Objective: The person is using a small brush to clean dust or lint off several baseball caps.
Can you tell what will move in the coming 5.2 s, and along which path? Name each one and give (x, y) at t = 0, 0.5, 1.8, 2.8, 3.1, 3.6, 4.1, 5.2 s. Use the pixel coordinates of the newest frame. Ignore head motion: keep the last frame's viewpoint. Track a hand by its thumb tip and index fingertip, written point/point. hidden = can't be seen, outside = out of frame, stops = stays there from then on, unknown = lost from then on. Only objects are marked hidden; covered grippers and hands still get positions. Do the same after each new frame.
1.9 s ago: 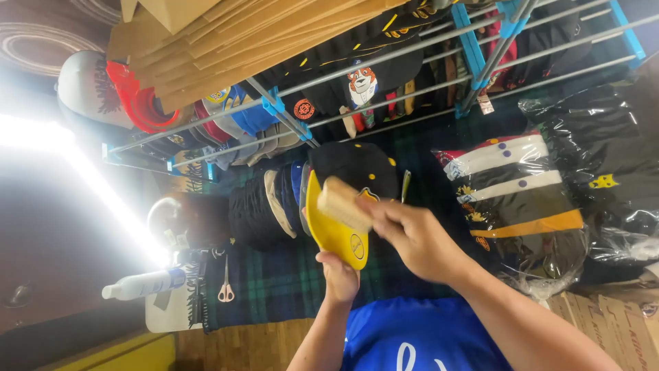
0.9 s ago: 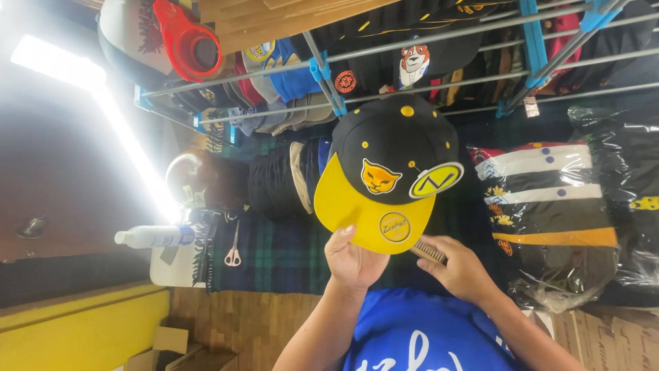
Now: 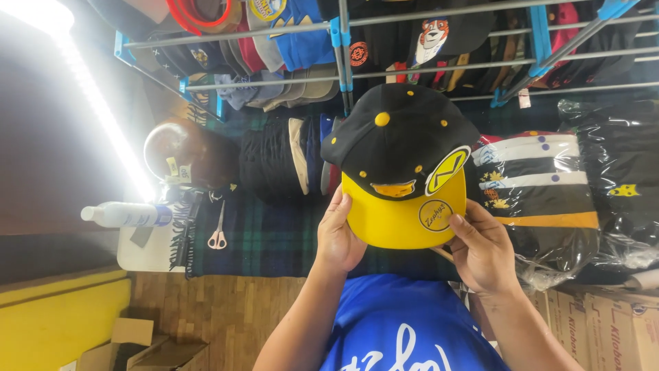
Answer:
black and yellow cap with wildcat logo and round Z tag: (402, 167) (350, 171) (337, 198) (358, 184) (363, 187) (386, 177) (371, 205) (252, 231)
left hand: (349, 193)/(358, 171) (316, 198)/(324, 172) (318, 170)/(315, 152) (329, 200)/(330, 181) (332, 199)/(336, 184) (344, 201)/(350, 190) (348, 240)/(348, 228) (275, 256)/(252, 267)
right hand: (455, 218)/(443, 196) (419, 219)/(408, 202) (415, 217)/(412, 210) (418, 221)/(422, 217) (413, 233)/(416, 224) (440, 214)/(438, 210) (425, 224)/(417, 225) (409, 184)/(416, 182)

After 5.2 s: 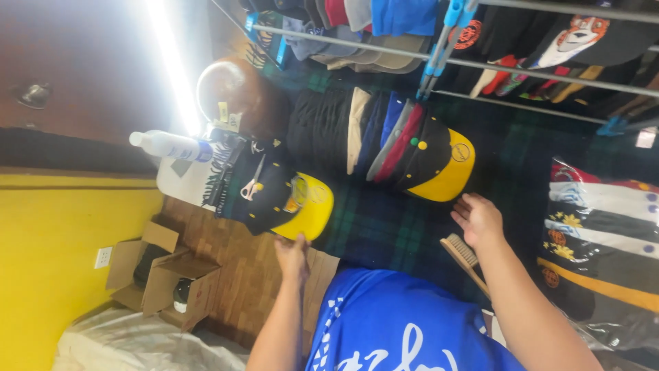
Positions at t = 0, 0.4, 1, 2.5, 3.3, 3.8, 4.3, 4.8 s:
small wooden brush: (465, 263) (465, 263) hidden (549, 218) (428, 247) (451, 203) (428, 221) (479, 189)
black and yellow cap with hawk logo: (439, 161) (428, 159) (517, 159) (504, 229) (574, 211) outside (597, 229) (525, 225)
left hand: (303, 227)/(278, 228) (303, 228)/(286, 234) (398, 244)/(394, 222) (388, 216)/(422, 203) (392, 189)/(457, 192) (423, 189)/(466, 215) (405, 187)/(450, 203) (395, 186)/(423, 186)
right hand: (464, 193)/(470, 191) (459, 190)/(466, 191) (459, 209)/(472, 196) (556, 228)/(560, 205) (438, 260)/(446, 248) (456, 229)/(465, 200) (435, 244)/(436, 224) (481, 219)/(492, 194)

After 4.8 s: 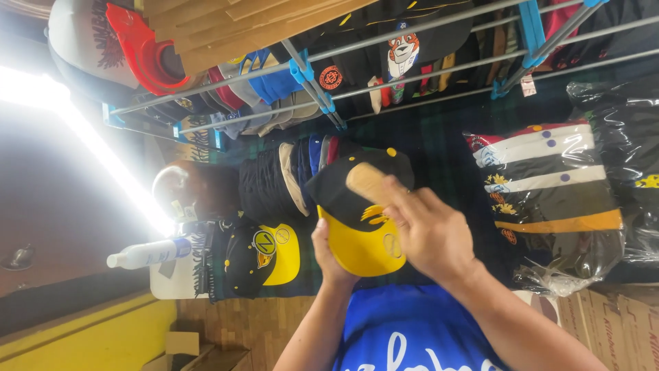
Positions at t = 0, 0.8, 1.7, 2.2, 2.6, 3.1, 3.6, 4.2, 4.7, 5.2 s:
small wooden brush: (376, 189) (423, 206) (423, 227) (472, 208) (468, 211) (434, 194) (397, 207) (432, 167) (393, 233) (453, 202)
black and yellow cap with hawk logo: (360, 209) (347, 213) (348, 193) (378, 207) (383, 187) (339, 191) (344, 196) (354, 197) (363, 200) (369, 199)
left hand: (321, 212)/(346, 202) (288, 213)/(315, 196) (355, 202)/(348, 185) (336, 207)/(323, 183) (371, 240)/(366, 228) (327, 216)/(333, 204) (329, 221)/(355, 210) (350, 230)/(351, 214) (358, 236)/(357, 219) (350, 225)/(355, 209)
right hand: (388, 211)/(388, 188) (438, 214)/(431, 200) (401, 237)/(410, 231) (430, 203)/(442, 199) (434, 208)/(449, 217) (403, 215)/(443, 189) (405, 226)/(416, 221) (429, 186)/(446, 162) (395, 246)/(398, 218) (410, 226)/(435, 206)

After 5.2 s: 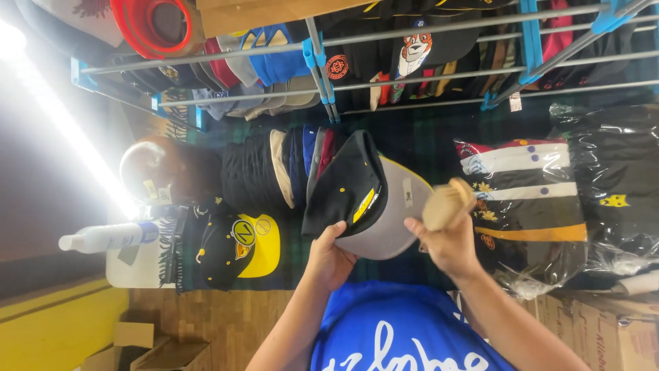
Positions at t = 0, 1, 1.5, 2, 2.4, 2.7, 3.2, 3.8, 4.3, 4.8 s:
small wooden brush: (446, 207) (393, 228) (422, 202) (418, 235) (415, 235) (415, 237) (415, 236) (396, 249) stops
black and yellow cap with hawk logo: (366, 198) (355, 206) (354, 211) (283, 238) (227, 262) (232, 252) stops
black Ninja Turtles cap with green brim: (344, 172) (344, 172) (344, 172) (344, 172) (344, 172) (344, 172) (344, 172) (344, 172) (352, 174) (355, 199)
left hand: (342, 224)/(347, 207) (303, 213)/(343, 208) (302, 214)/(338, 208) (288, 269)/(288, 255) (240, 274)/(241, 265) (240, 274)/(238, 275) (259, 275)/(264, 288) (295, 257)/(281, 251) (337, 251)/(332, 245) (339, 220)/(337, 205)
right hand: (403, 228)/(428, 210) (409, 226)/(413, 234) (436, 203)/(441, 203) (429, 235)/(431, 236) (425, 235)/(428, 237) (414, 236)/(425, 234) (408, 245)/(424, 233) (393, 218)/(400, 214) (379, 190)/(384, 194) (381, 272)/(397, 245)

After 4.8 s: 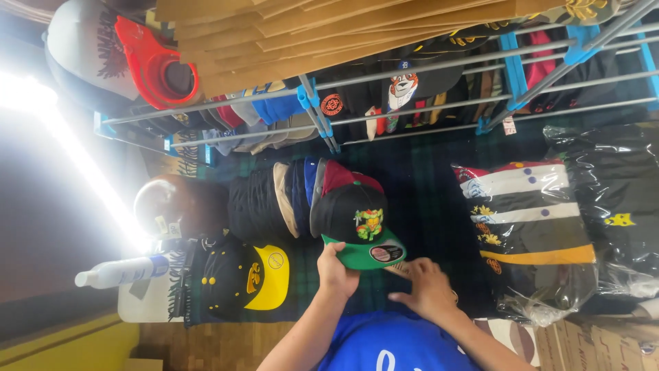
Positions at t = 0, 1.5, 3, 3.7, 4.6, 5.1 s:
small wooden brush: (402, 270) (386, 260) (377, 201) (394, 207) (424, 190) (400, 167)
black Ninja Turtles cap with green brim: (359, 225) (342, 246) (341, 244) (439, 260) (397, 271) (395, 264)
left hand: (346, 245)/(343, 230) (292, 250)/(321, 240) (310, 248)/(310, 230) (386, 296)/(409, 292) (362, 296)/(370, 284) (376, 272)/(394, 258)
right hand: (391, 297)/(405, 269) (413, 263)/(407, 265) (403, 217)/(397, 201) (413, 221)/(401, 228) (400, 213)/(411, 211) (399, 189)/(416, 170)

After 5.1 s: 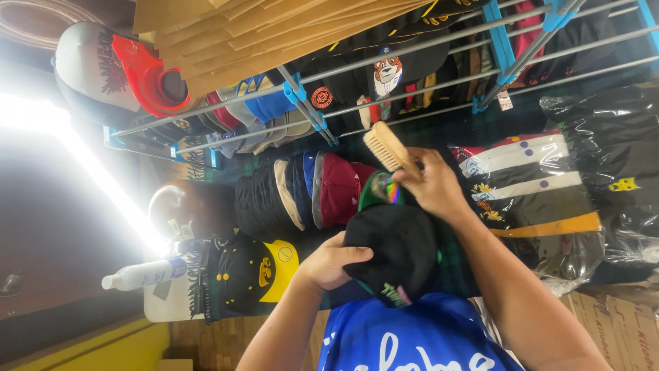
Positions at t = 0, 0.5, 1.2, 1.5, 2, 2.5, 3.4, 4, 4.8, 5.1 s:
small wooden brush: (392, 151) (370, 247) (388, 224) (442, 198) (427, 254) (456, 202) (379, 264) (450, 200) (493, 237) (484, 246)
black Ninja Turtles cap with green brim: (391, 243) (355, 209) (364, 207) (383, 216) (411, 211) (404, 227) (369, 218) (371, 220) hidden hidden
left hand: (372, 252)/(388, 237) (393, 244)/(396, 239) (402, 249)/(407, 238) (407, 262)/(419, 219) (411, 262)/(419, 247) (323, 215)/(360, 192) (329, 217)/(346, 203) (345, 227)/(358, 215) unknown
right hand: (392, 173)/(409, 153) (395, 271)/(388, 235) (406, 251)/(408, 232) (455, 222)/(463, 197) (434, 275)/(440, 262) (472, 226)/(467, 204) (403, 280)/(403, 242) (458, 228)/(469, 209) (496, 266)/(510, 248) (492, 280)/(510, 253)

